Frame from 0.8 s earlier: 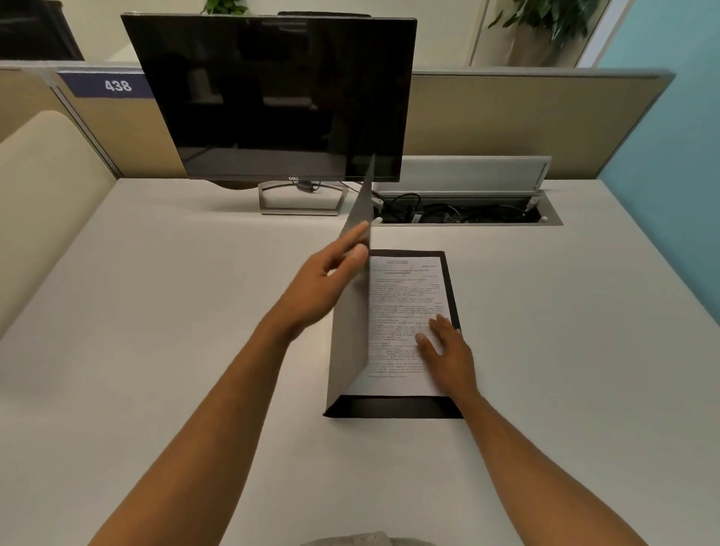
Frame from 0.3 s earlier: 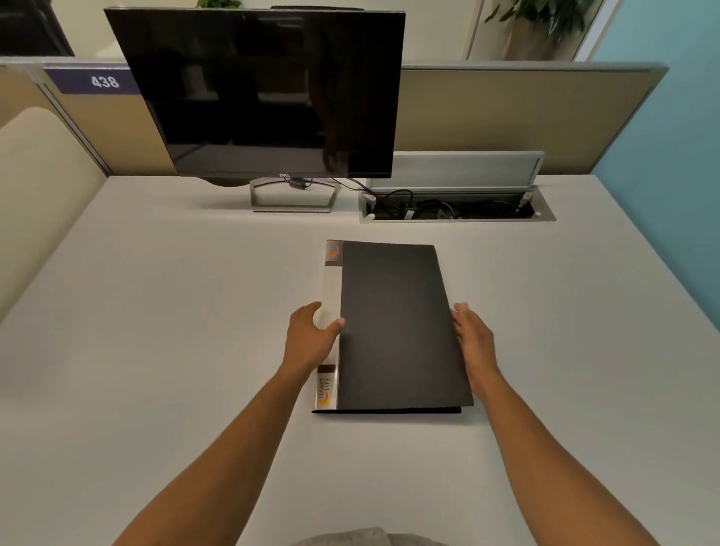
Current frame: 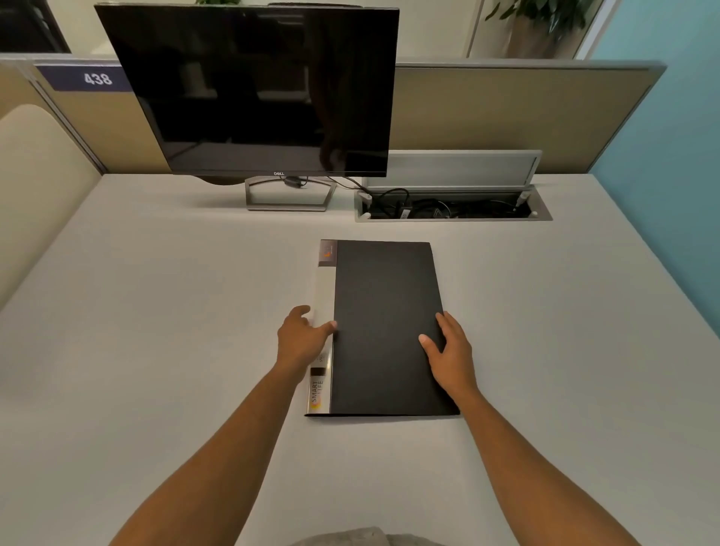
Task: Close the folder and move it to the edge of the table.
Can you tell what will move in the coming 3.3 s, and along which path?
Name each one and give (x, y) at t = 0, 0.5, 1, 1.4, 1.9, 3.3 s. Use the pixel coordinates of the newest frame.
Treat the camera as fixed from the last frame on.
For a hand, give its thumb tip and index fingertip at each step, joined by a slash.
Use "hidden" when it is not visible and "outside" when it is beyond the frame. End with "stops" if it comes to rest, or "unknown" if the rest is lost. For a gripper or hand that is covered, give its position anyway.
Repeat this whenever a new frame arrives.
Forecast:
black folder with white spine: (380, 326) (386, 329) (417, 329) (459, 333) (557, 324) (623, 291)
left hand: (336, 319)/(309, 307) (345, 326)/(327, 316) (373, 319)/(362, 308) (402, 306)/(400, 312) (499, 307)/(495, 317) (582, 280)/(567, 285)
right hand: (423, 335)/(438, 314) (434, 333)/(447, 311) (470, 324)/(472, 323) (512, 330)/(513, 327) (609, 312)/(608, 308) (671, 284)/(676, 282)

